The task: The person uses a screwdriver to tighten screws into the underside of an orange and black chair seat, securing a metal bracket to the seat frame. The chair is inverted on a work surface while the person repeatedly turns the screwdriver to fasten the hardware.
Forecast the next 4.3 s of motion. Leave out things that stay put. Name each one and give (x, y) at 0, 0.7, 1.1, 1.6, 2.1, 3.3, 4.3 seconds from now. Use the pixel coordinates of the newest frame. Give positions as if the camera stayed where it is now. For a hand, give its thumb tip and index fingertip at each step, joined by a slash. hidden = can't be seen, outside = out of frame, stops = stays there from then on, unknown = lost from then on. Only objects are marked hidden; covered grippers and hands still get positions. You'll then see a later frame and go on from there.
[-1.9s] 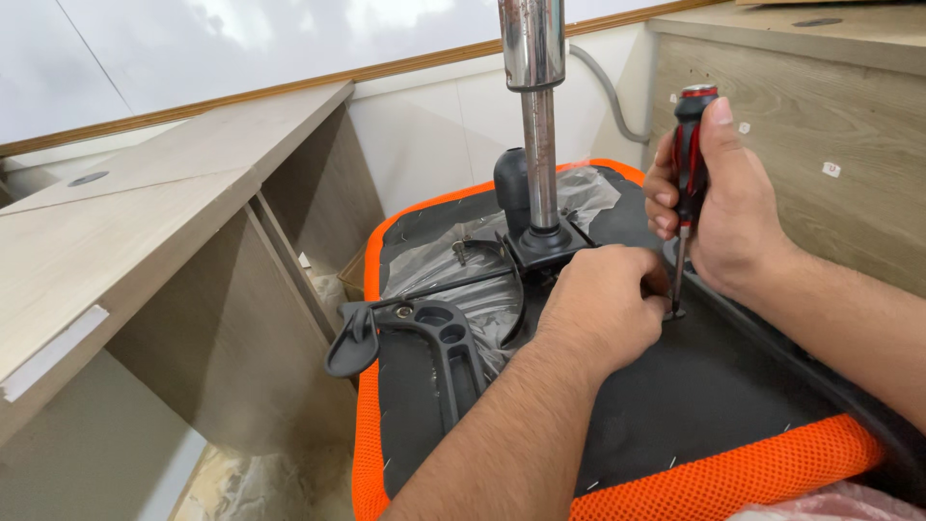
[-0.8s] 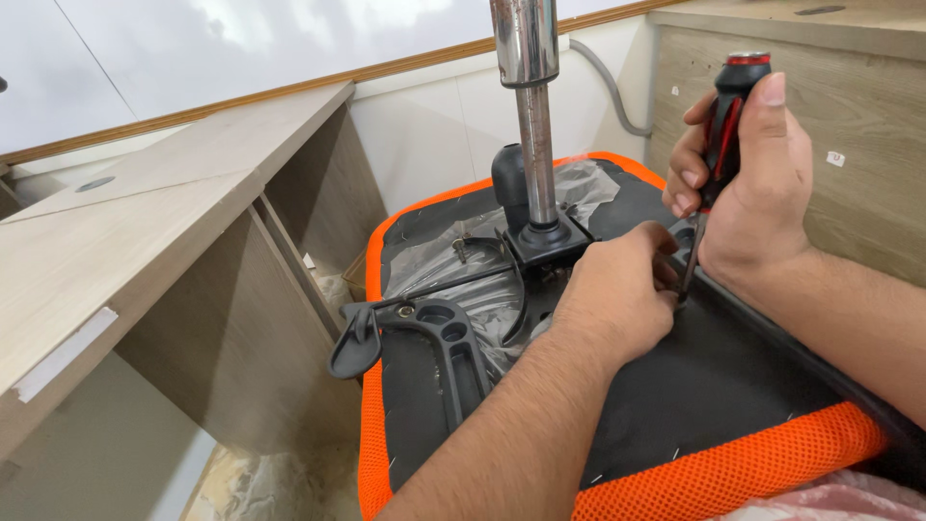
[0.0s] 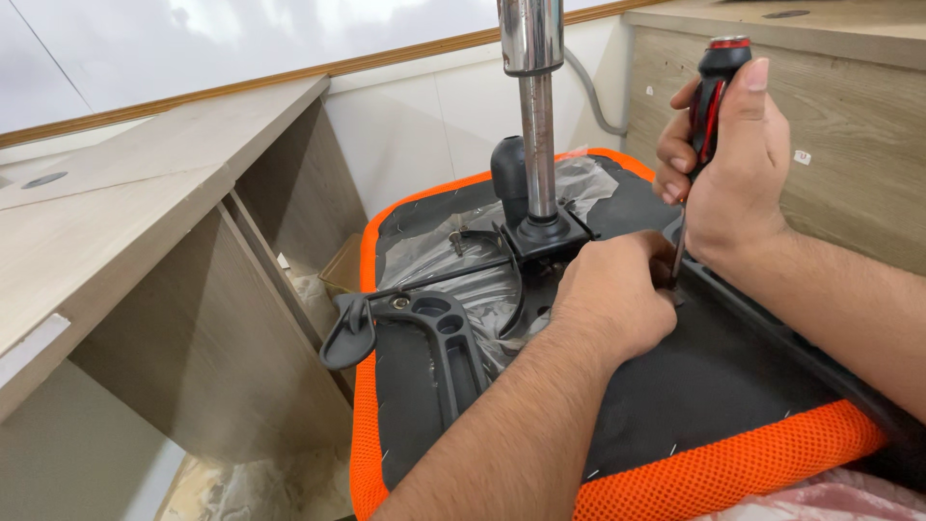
black and red screwdriver: (702, 151) (707, 146) (725, 146) (724, 147) (703, 156) (673, 166) (679, 163)
right hand: (775, 69)/(688, 117) (783, 69)/(694, 115) (810, 72)/(713, 119) (811, 81)/(716, 117) (734, 85)/(711, 106) (672, 114)/(671, 116) (681, 108)/(685, 95)

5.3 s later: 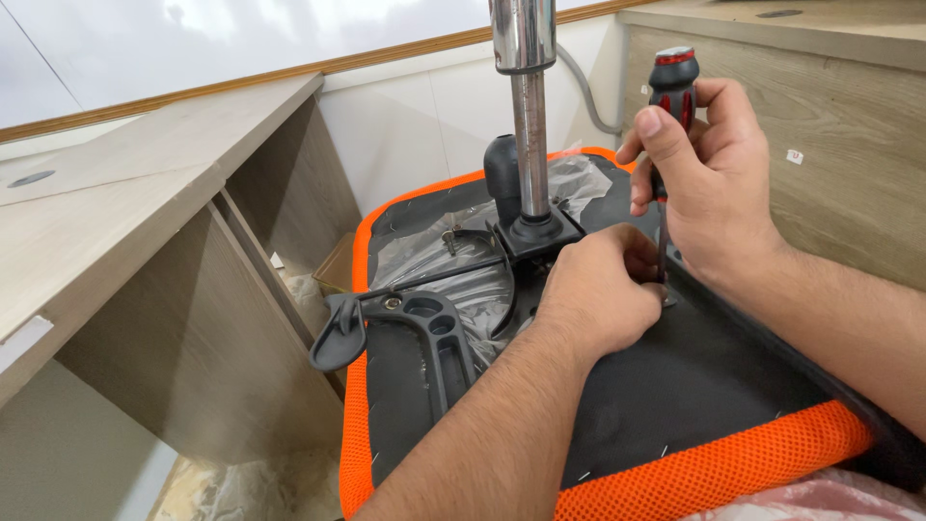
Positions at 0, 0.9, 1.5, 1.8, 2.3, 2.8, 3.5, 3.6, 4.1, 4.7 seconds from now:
left hand: (666, 296)/(653, 267) (664, 294)/(658, 259) (666, 294)/(658, 267) (665, 290)/(657, 263) (667, 288)/(660, 261) (658, 283)/(658, 257) (664, 273)/(657, 259) (664, 272)/(659, 259) (667, 273)/(661, 260) (669, 265)/(658, 261)
right hand: (653, 112)/(665, 105) (682, 112)/(643, 115) (662, 111)/(636, 121) (666, 111)/(650, 116) (668, 108)/(642, 114) (655, 113)/(629, 119) (653, 117)/(647, 116) (671, 111)/(640, 119) (667, 108)/(641, 123) (639, 122)/(652, 118)

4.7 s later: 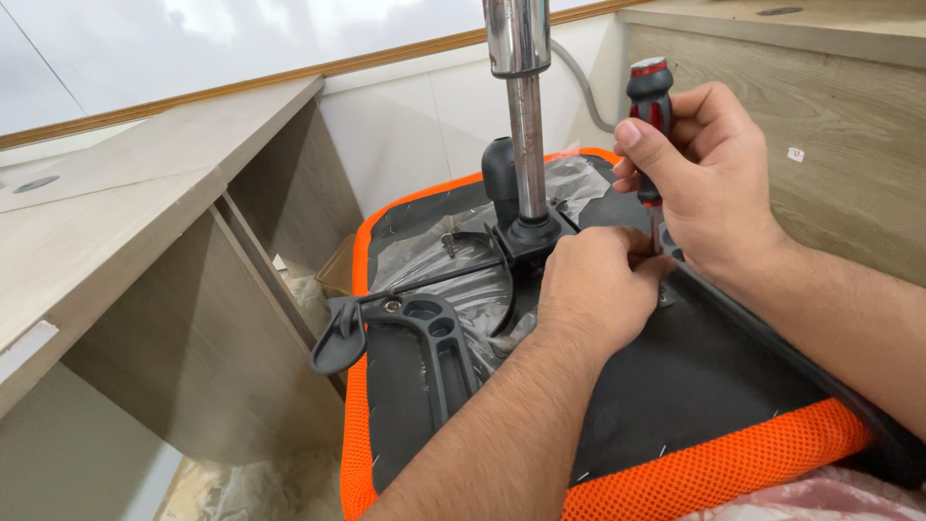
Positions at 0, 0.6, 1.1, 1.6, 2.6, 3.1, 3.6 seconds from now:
right hand: (635, 122)/(648, 118) (653, 117)/(642, 117) (678, 107)/(632, 107) (634, 123)/(652, 105) (626, 117)/(631, 121) (622, 57)/(631, 130) (644, 24)/(604, 104)

